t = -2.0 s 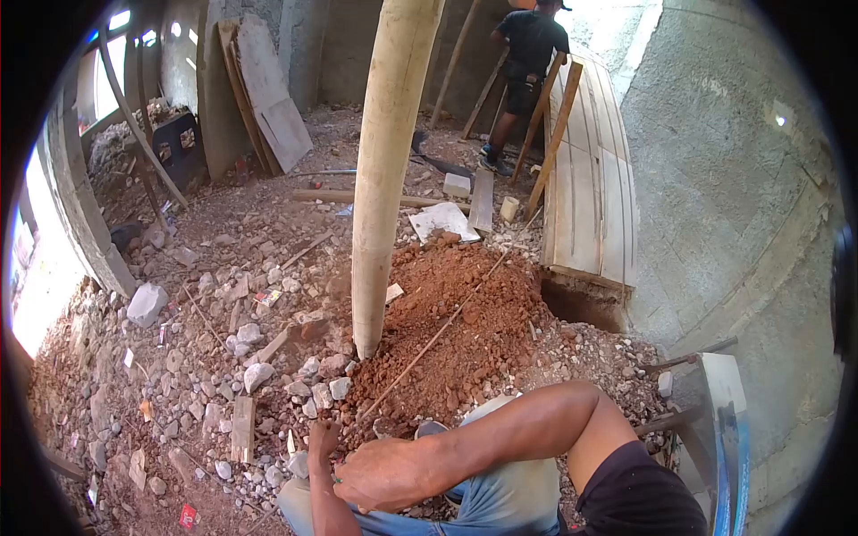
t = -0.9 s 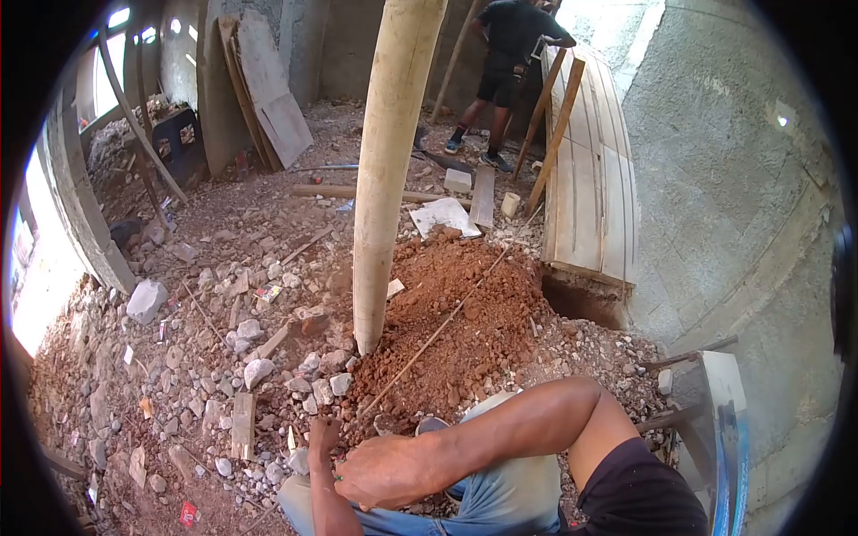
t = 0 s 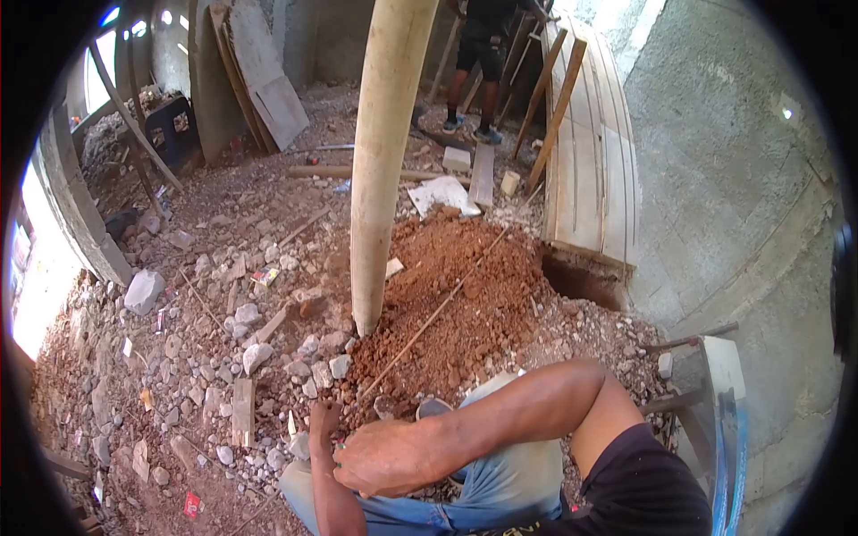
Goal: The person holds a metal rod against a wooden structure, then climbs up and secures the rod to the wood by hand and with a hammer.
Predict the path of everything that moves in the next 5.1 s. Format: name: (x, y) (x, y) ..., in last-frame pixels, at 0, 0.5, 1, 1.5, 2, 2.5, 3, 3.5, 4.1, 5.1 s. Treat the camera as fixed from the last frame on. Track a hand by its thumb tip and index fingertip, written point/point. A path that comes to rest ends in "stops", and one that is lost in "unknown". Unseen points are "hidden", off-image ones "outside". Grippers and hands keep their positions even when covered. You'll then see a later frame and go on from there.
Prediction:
left hand: (339, 402)/(335, 411) (342, 402)/(339, 410) (354, 404)/(352, 412) (462, 496)/(462, 496) outside (447, 317)/(440, 345) (458, 248)/(442, 261) (422, 155)/(416, 164) (369, 114)/(371, 117) (468, 67)/(466, 71)
right hand: (369, 481)/(371, 467) (388, 516)/(384, 507) (380, 445)/(376, 440) (416, 387)/(411, 384) (691, 510)/(687, 501) (679, 404)/(676, 403) (672, 377)/(674, 384) (657, 286)/(664, 295) (592, 94)/(592, 104) (578, 52)/(581, 55)

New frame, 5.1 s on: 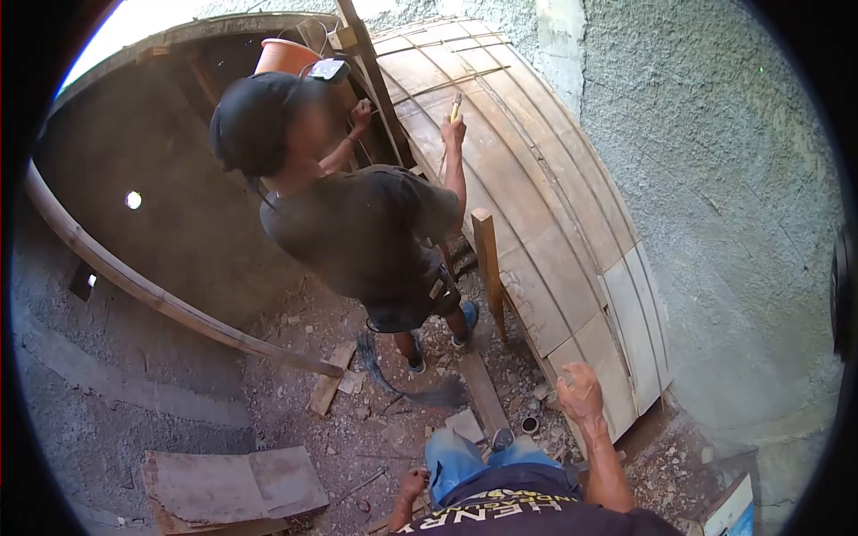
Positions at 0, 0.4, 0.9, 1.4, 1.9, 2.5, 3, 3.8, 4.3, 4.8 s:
left hand: (424, 467)/(427, 474) (447, 393)/(445, 396) (519, 274)/(518, 271) (579, 175)/(578, 179) (548, 129)/(544, 117) (550, 142)/(541, 123) (502, 85)/(497, 81) (487, 72)/(486, 72) stops
right hand: (562, 380)/(568, 368) (562, 382)/(566, 371) (564, 375)/(568, 372) (574, 371)/(582, 366) (589, 354)/(598, 352) (599, 334)/(610, 330) (613, 323)/(626, 317) (653, 48)/(649, 30) (670, 60)/(677, 42) (657, 52)/(661, 31)

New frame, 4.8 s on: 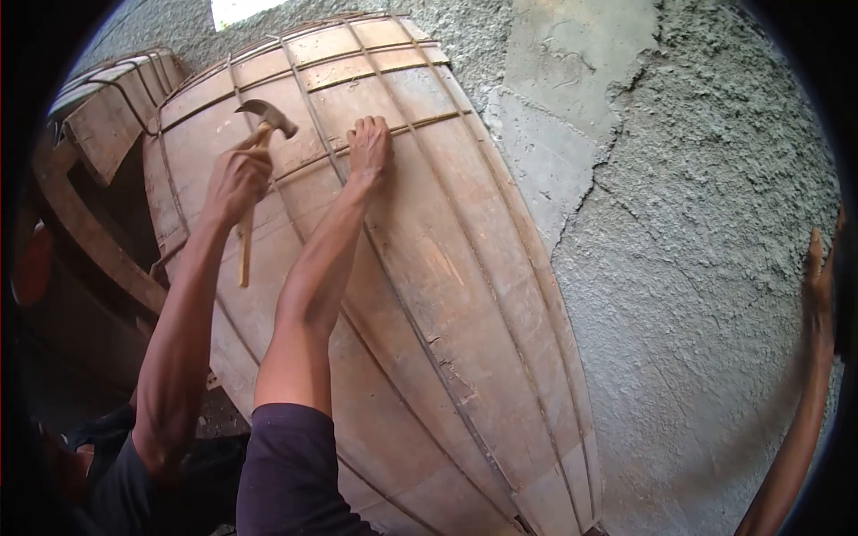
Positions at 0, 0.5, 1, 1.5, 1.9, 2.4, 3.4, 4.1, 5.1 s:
left hand: (380, 139)/(378, 129) (437, 115)/(432, 116) (432, 117)/(428, 114) (436, 117)/(432, 112) (435, 122)/(432, 116) (442, 122)/(438, 115) stops

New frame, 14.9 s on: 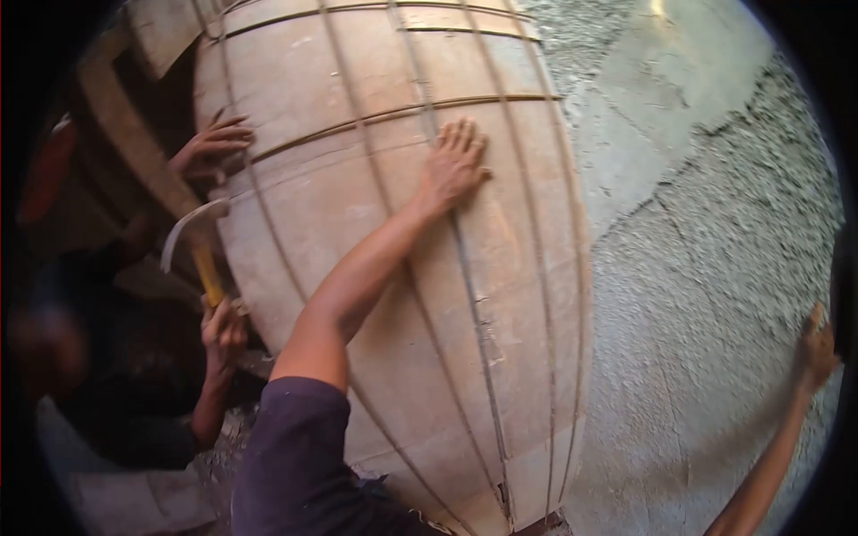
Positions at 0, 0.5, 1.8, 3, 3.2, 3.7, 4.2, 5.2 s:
left hand: (489, 168)/(482, 131) (483, 168)/(481, 140) (352, 395)/(340, 381) (333, 395)/(325, 385) (333, 396)/(325, 385) (332, 396)/(326, 384) (291, 304)/(279, 298) (284, 302)/(276, 301)

